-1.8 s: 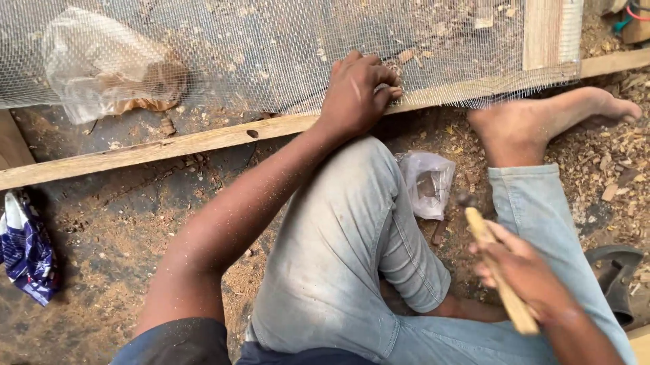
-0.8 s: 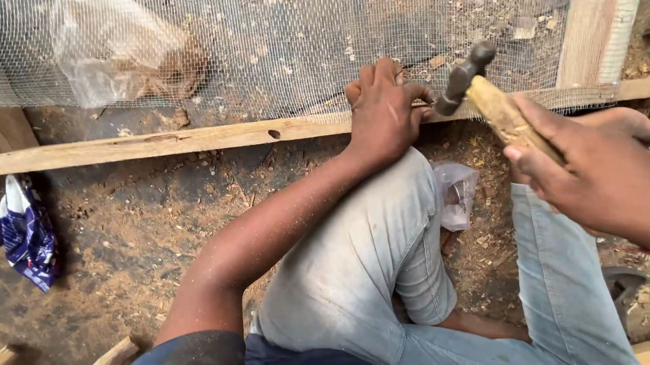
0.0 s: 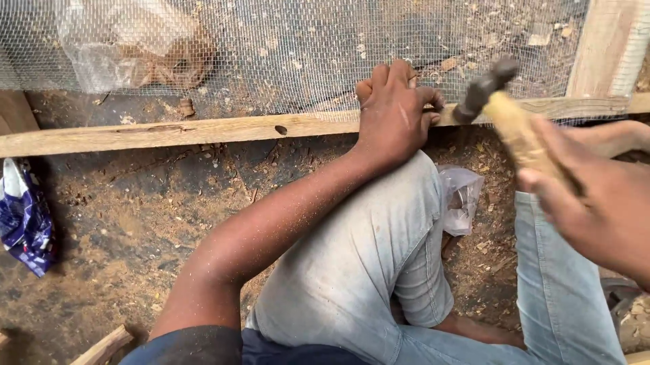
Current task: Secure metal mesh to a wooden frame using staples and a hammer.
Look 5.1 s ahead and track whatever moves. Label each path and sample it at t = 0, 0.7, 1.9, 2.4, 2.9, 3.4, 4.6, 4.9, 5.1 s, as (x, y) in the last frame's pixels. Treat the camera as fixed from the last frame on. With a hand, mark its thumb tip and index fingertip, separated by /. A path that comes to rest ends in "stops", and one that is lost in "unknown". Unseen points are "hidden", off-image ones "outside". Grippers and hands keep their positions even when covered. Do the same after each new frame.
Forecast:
ball-peen hammer with wooden handle: (516, 130) (604, 73) (603, 70) (640, 64) (611, 142) (451, 161) (469, 232) (459, 231) (454, 293)
metal wire mesh sheet: (325, 53) (320, 62) (323, 65) (325, 66) (336, 76) (369, 92) (369, 92) (365, 65) (339, 45)
left hand: (435, 118)/(435, 107) (427, 115)/(424, 70) (433, 123)/(422, 76) (441, 150)/(420, 81) (445, 170)/(418, 85) (431, 158)/(401, 124) (324, 167)/(296, 148) (354, 110)/(364, 78) (352, 114)/(351, 102)
right hand: (530, 177)/(545, 118) (518, 177)/(527, 124) (583, 158)/(592, 127) (507, 168)/(498, 130) (572, 197)/(556, 175) (461, 209)/(483, 165) (482, 295)/(508, 262) (457, 282)/(472, 255) (459, 237)/(452, 225)

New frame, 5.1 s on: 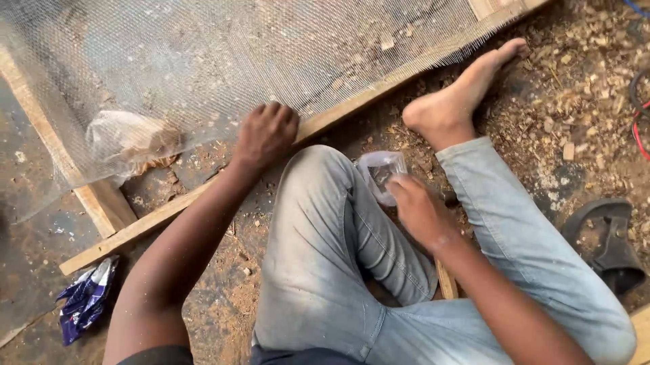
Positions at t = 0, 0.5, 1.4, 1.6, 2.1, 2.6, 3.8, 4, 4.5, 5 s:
metal wire mesh sheet: (244, 66) (252, 75) (250, 85) (248, 82) (240, 82) (241, 85) (252, 68) stops
small metal nail: hidden hidden (388, 151) (346, 109) (318, 111) (317, 112) (321, 111) stops
left hand: (290, 124)/(288, 117) (304, 141)/(305, 127) (316, 139)/(308, 135) (314, 143)/(307, 135) (309, 142)/(305, 129) (310, 145)/(302, 137) (319, 114)/(319, 107) (325, 112)/(321, 108) stops
right hand: (398, 194)/(391, 187) (386, 190)/(384, 185) (387, 155)/(384, 147) (349, 110)/(346, 103) (322, 109)/(323, 104) (320, 111)/(320, 107) (326, 112)/(324, 106) (330, 113)/(326, 106) (341, 123)/(337, 106) (422, 210)/(415, 192)

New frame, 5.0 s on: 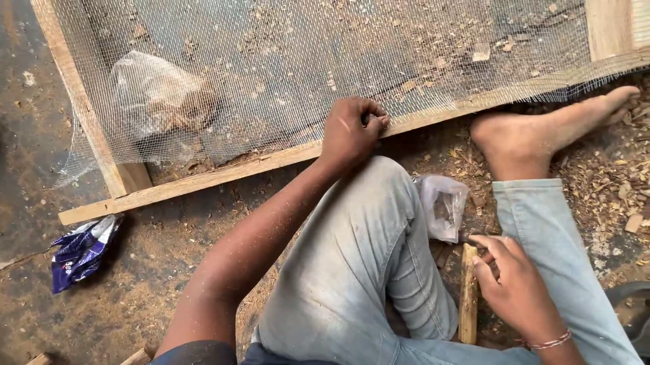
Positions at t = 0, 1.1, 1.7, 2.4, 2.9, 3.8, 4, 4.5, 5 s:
ball-peen hammer with wooden handle: (468, 289) (501, 250) (420, 153) (391, 150) (400, 161) (392, 178) (366, 153) (508, 191) (413, 273)
metal wire mesh sheet: (320, 66) (314, 65) (303, 68) (295, 71) (298, 75) (299, 73) (297, 80) (313, 76) (334, 68)
left hand: (386, 118)/(381, 121) (388, 126)/(385, 118) (385, 129)/(387, 116) (386, 127)/(386, 118) (378, 128)/(362, 95) (374, 131)/(364, 95) (372, 135)/(366, 99) (372, 138)/(368, 100) (374, 137)/(370, 103)
right hand: (478, 263)/(473, 237) (479, 232)/(491, 188) (441, 174)/(457, 116) (438, 166)/(456, 116) (438, 177)/(450, 132) (444, 169)/(445, 124) (484, 147)/(508, 79) (452, 175)/(471, 125) (441, 173)/(447, 140)

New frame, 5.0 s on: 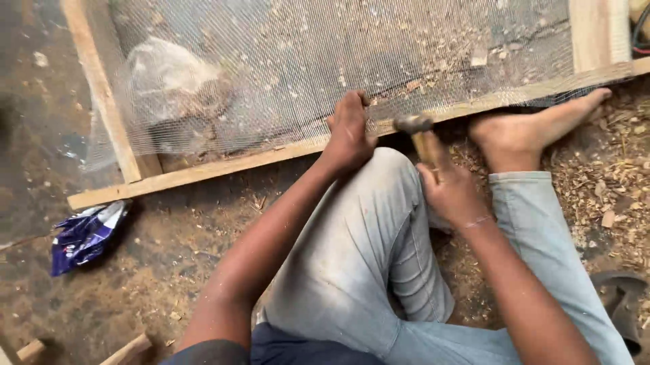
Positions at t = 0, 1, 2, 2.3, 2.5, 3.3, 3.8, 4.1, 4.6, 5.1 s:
ball-peen hammer with wooden handle: (428, 152) outside (509, 271) (474, 363) stops
metal wire mesh sheet: (340, 63) (294, 27) (294, 27) (294, 27) (294, 27) (352, 45) (345, 30) (344, 36) (336, 46) (316, 67)
small metal nail: hidden hidden hidden hidden hidden hidden hidden (441, 182) (305, 128) (303, 133)
left hand: (370, 134)/(368, 102) (230, 177)/(225, 164) (239, 173)/(230, 161) (234, 172)/(228, 161) (250, 178)/(235, 166) (316, 157)/(311, 149) (325, 157)/(318, 155) (309, 162)/(314, 142) (301, 158)/(295, 159) (298, 160)/(290, 169)
right hand: (431, 165)/(437, 134) (445, 249)/(469, 205) (470, 242)/(487, 213) (456, 221)/(456, 219) (433, 192)/(424, 180) (434, 190)/(436, 184) (438, 189)/(439, 184) (439, 185)/(444, 176) (309, 129)/(310, 123) (305, 129)/(305, 125)

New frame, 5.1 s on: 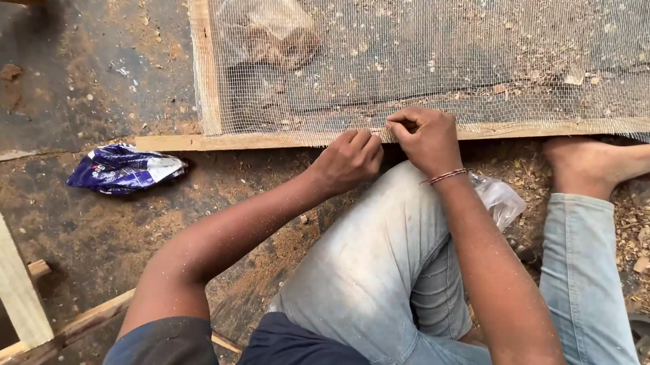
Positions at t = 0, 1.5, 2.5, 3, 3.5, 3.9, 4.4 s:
ball-peen hammer with wooden handle: (528, 255) (528, 255) (509, 271) (513, 266) (481, 175) (441, 143) (434, 150)
metal wire mesh sheet: (421, 63) (454, 36) (450, 43) (436, 38) (428, 50) (426, 50) (425, 56)
left hand: (370, 148)/(359, 156) (383, 128)/(384, 124) (388, 135)/(383, 126) (384, 134)/(380, 123) stops
right hand: (390, 121)/(390, 117) (388, 130)/(395, 129) (475, 274)/(499, 268) (498, 274)/(534, 253) (469, 224)/(476, 190) (425, 195)/(456, 145) (427, 199)/(461, 158)

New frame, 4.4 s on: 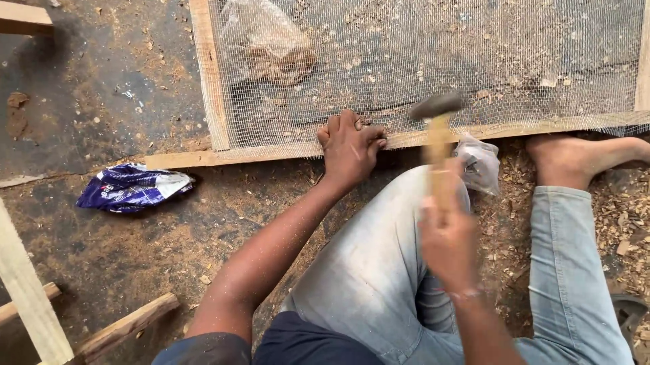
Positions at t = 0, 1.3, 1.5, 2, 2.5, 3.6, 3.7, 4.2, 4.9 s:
ball-peen hammer with wooden handle: (440, 152) (440, 145) (456, 158) (460, 167) (461, 201) (433, 247) (431, 245) (429, 240) (413, 235)
metal wire mesh sheet: (421, 66) (419, 67) (417, 69) (416, 72) (411, 70) (387, 64) stops
left hand: (382, 141)/(378, 133) (368, 153)/(357, 126) (365, 157)/(359, 124) (342, 151)/(357, 131) (352, 154)/(358, 127) (479, 160)/(466, 152) (483, 159)/(470, 155) (469, 157)/(485, 151) (303, 120)/(303, 112)
right hand: (436, 198)/(464, 158) (443, 185)/(475, 139) (447, 211)/(464, 163) (444, 215)/(486, 172) (447, 241)/(470, 196) (442, 279)/(432, 255) (440, 277)/(428, 254) (438, 276)/(426, 257) (338, 170)/(331, 156)

